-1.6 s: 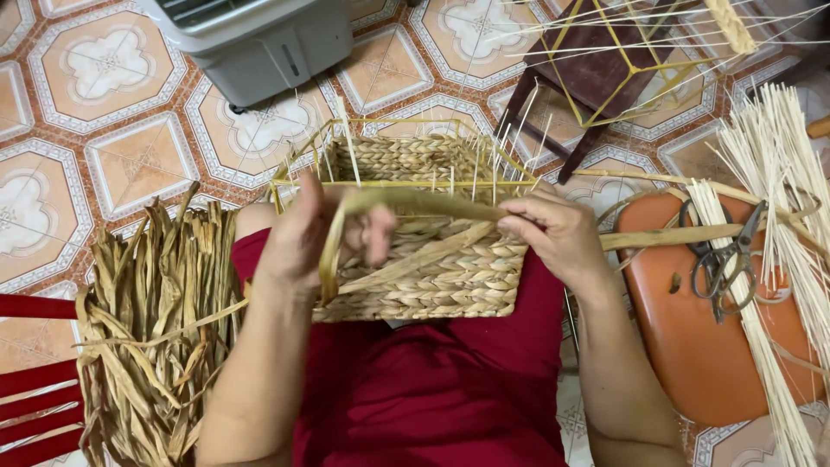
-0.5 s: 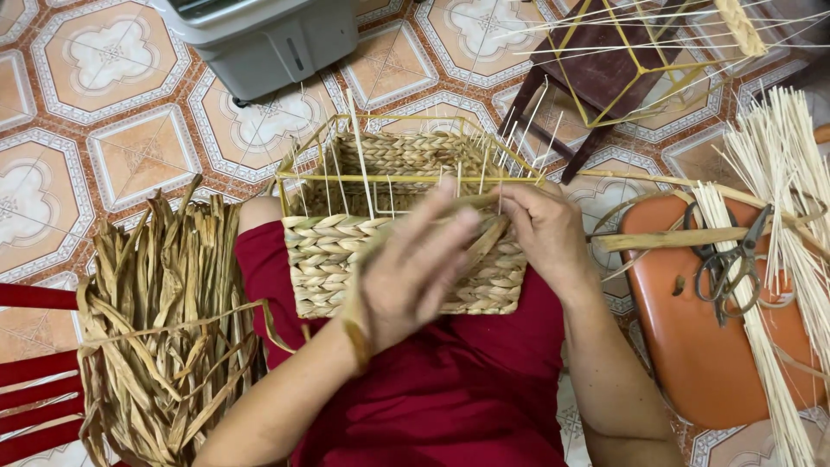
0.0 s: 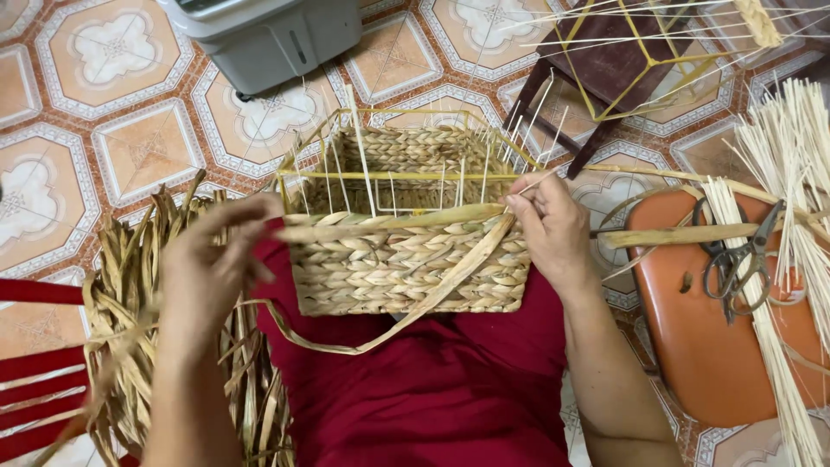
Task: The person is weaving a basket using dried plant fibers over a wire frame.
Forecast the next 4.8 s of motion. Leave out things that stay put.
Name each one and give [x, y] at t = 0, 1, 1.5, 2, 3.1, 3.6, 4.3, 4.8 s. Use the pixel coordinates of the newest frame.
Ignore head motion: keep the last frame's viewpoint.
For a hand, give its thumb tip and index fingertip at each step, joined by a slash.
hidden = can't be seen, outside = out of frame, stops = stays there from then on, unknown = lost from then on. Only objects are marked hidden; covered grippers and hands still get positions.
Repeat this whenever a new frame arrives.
dried plant fiber strand: [383, 226] [463, 220] [289, 304] [320, 320] [463, 237] [379, 286] [450, 248] [474, 252]
dried plant fiber strand: [447, 279] [281, 258] [401, 223] [412, 264] [367, 252] [404, 252] [277, 332] [400, 338]
left hand: [273, 236]/[290, 226] [452, 219]/[452, 195] [487, 202]/[476, 208] [494, 261]/[502, 237] [429, 262]/[430, 244] [223, 255]/[270, 286] [463, 204]/[465, 186] [470, 244]/[465, 238]
right hand: [512, 195]/[516, 190] [486, 213]/[488, 204] [503, 204]/[502, 195] [489, 199]/[481, 193] [498, 225]/[491, 205] [464, 232]/[462, 216] [488, 207]/[485, 195] [481, 201]/[483, 193]

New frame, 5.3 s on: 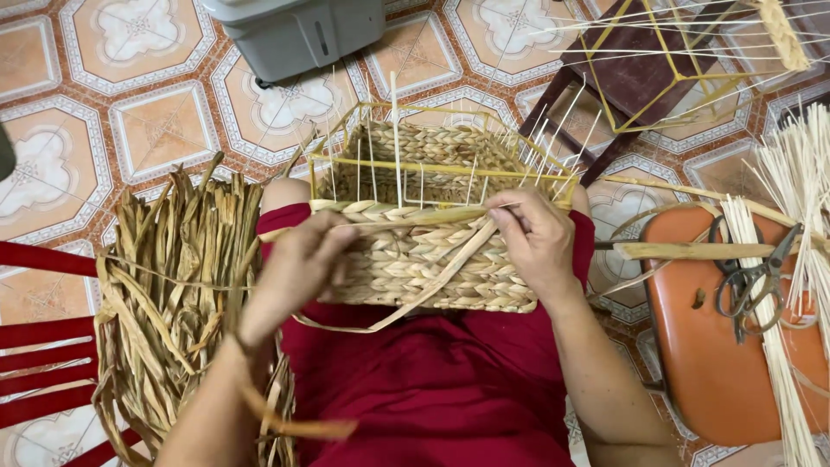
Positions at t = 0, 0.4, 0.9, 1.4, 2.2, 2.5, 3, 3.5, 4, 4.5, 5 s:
dried plant fiber strand: [402, 223] [395, 218] [293, 247] [442, 220] [312, 304] [453, 240] [462, 229] [404, 210] [378, 217] [345, 186] [362, 247]
dried plant fiber strand: [447, 272] [469, 245] [450, 224] [441, 195] [390, 206] [342, 220] [358, 227] [404, 223] [412, 219] [342, 258] [452, 243]
left hand: [347, 227]/[352, 241] [441, 277]/[416, 235] [444, 234]/[437, 224] [424, 196]/[422, 176] [473, 249]/[475, 234] [434, 220]/[435, 205] [440, 250]/[442, 228] [371, 215]/[360, 199] [494, 326]/[484, 304] [434, 227]/[435, 207] [443, 233]/[444, 218]
right hand: [493, 209]/[492, 202] [490, 204]/[491, 196] [480, 235]/[479, 204] [477, 211]/[483, 207] [481, 202]/[481, 197] [477, 209]/[474, 204] [493, 193]/[495, 185] [451, 225]/[450, 206] [460, 206]/[470, 189] [453, 206]/[460, 198] [476, 227]/[459, 207]

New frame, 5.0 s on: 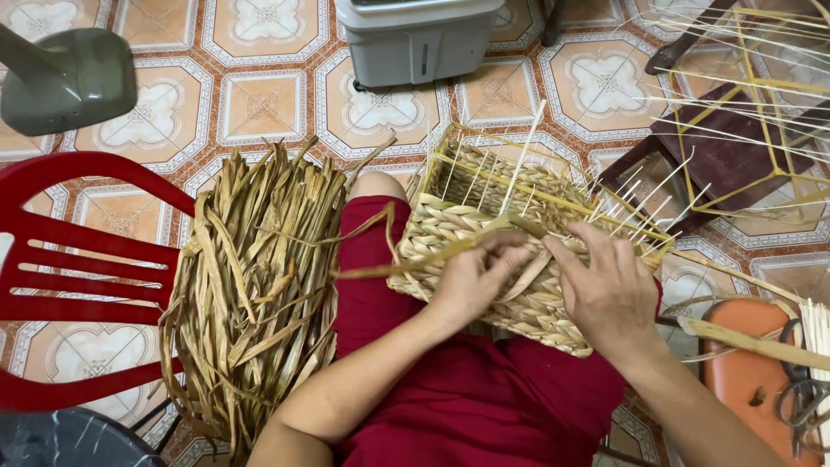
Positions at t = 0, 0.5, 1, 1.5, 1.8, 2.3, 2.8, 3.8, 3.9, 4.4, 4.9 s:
dried plant fiber strand: [441, 253] [451, 255] [465, 308] [482, 321] [481, 310] [482, 299] [487, 310] [540, 258] [536, 256] [529, 254] [525, 255]
dried plant fiber strand: [529, 272] [536, 271] [406, 271] [417, 270] [417, 272] [407, 260] [411, 273] [544, 281] [550, 273] [540, 278] [538, 280]
left hand: [525, 261]/[527, 247] [543, 249]/[543, 233] [548, 280]/[550, 262] [541, 280]/[559, 254] [556, 277]/[556, 264] [557, 271]/[553, 260] [558, 282]/[562, 262] [548, 266]/[548, 246] [537, 268]/[538, 246] [516, 260]/[526, 246] [518, 255]/[520, 247]
right hand: [561, 264]/[551, 241] [565, 259]/[564, 245] [583, 175]/[568, 176] [561, 249]/[543, 250] [554, 258]/[542, 256] [554, 245]/[527, 238] [555, 254]/[533, 252] [557, 252]/[543, 252] [556, 236]/[546, 239] [552, 223]/[536, 230] [541, 228]/[525, 236]

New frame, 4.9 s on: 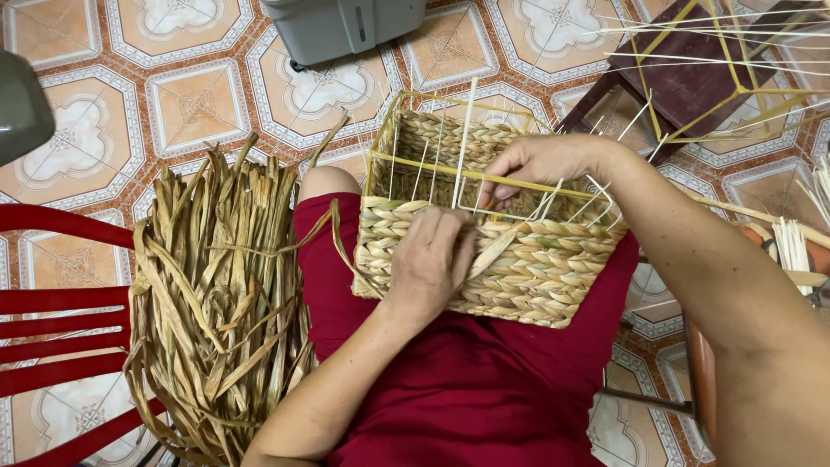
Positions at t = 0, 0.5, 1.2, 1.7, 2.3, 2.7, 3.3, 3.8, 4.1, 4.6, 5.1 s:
dried plant fiber strand: [477, 227] [449, 254] [355, 280] [351, 254] [383, 236] [404, 258] [336, 257] [421, 231] [328, 249] [331, 246] [342, 287]
dried plant fiber strand: [490, 253] [479, 276] [479, 276] [479, 276] [479, 276] [479, 276] [330, 229] [402, 205] [412, 192] [430, 164] [397, 190]
left hand: [469, 229]/[468, 221] [398, 263]/[408, 270] [432, 258]/[433, 204] [412, 219]/[420, 215] [360, 236]/[371, 235] [372, 310]/[369, 292] [471, 243]/[459, 233] [397, 245]/[371, 214] [481, 268]/[471, 235] [458, 218]/[459, 208] [489, 266]/[482, 259]
right hand: [494, 192]/[480, 203] [508, 219]/[492, 221] [608, 76]/[596, 58] [517, 220]/[580, 164] [608, 239]/[618, 208] [612, 244]/[623, 214] [613, 242]/[616, 221] [479, 220]/[483, 213] [491, 222]/[481, 206] [485, 222]/[495, 210] [487, 217]/[485, 211]

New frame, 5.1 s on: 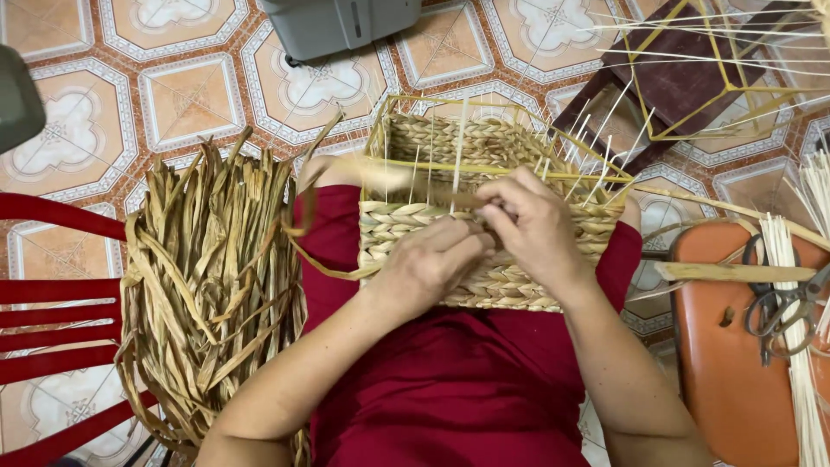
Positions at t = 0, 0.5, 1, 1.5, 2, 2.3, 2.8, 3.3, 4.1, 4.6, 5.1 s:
dried plant fiber strand: [340, 274] [435, 231] [442, 221] [375, 176] [433, 234] [397, 317] [402, 209] [399, 208] [298, 265] [398, 225] [373, 237]
dried plant fiber strand: [396, 178] [430, 213] [357, 208] [430, 211] [330, 209] [319, 231] [405, 232] [397, 224] [394, 189] [378, 198] [359, 207]
left hand: [485, 253]/[479, 246] [403, 220]/[388, 214] [416, 230]/[420, 207] [381, 168]/[408, 185] [455, 212]/[444, 196] [421, 237]/[401, 169] [365, 218]/[361, 206] [382, 239]/[377, 231] [433, 191]/[430, 172] [366, 197]/[345, 141] [236, 163]/[246, 174]
right hand: [484, 206]/[482, 200] [475, 202]/[484, 200] [505, 206]/[497, 212] [456, 205]/[457, 198] [479, 196]/[471, 182] [457, 194]/[453, 187] [458, 199]/[461, 194] [434, 235]/[429, 204] [458, 196]/[450, 187] [434, 195]/[424, 186] [431, 193]/[437, 185]

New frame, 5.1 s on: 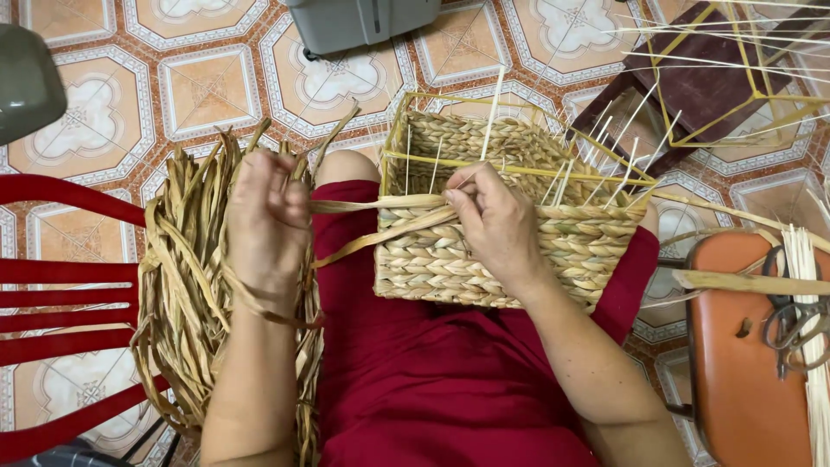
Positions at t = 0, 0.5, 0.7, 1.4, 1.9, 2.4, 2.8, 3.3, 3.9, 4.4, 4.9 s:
dried plant fiber strand: [389, 233] [413, 224] [367, 237] [399, 140] [386, 196] [345, 198] [367, 194] [310, 334] [359, 233] [382, 219] [336, 185]
dried plant fiber strand: [383, 202] [373, 203] [366, 202] [424, 217] [401, 225] [404, 211] [351, 174] [381, 217] [357, 196] [344, 191] [364, 196]
left hand: [259, 153]/[269, 164] [392, 240]/[379, 234] [292, 250]/[315, 272] [427, 196]/[427, 193] [371, 201]/[352, 196] [379, 231]/[388, 198] [378, 238]/[352, 206] [413, 190]/[416, 181] [316, 189]/[328, 207] [388, 230]/[357, 198] [227, 195]/[286, 218]
right hand: [451, 192]/[457, 184] [434, 230]/[429, 186] [433, 229]/[427, 191] [453, 186]/[451, 178] [439, 184]/[438, 179] [444, 187]/[438, 185] [412, 188]/[415, 177] [437, 182]/[435, 171] [419, 186]/[420, 177] [434, 177]/[428, 181] [395, 204]/[393, 180]

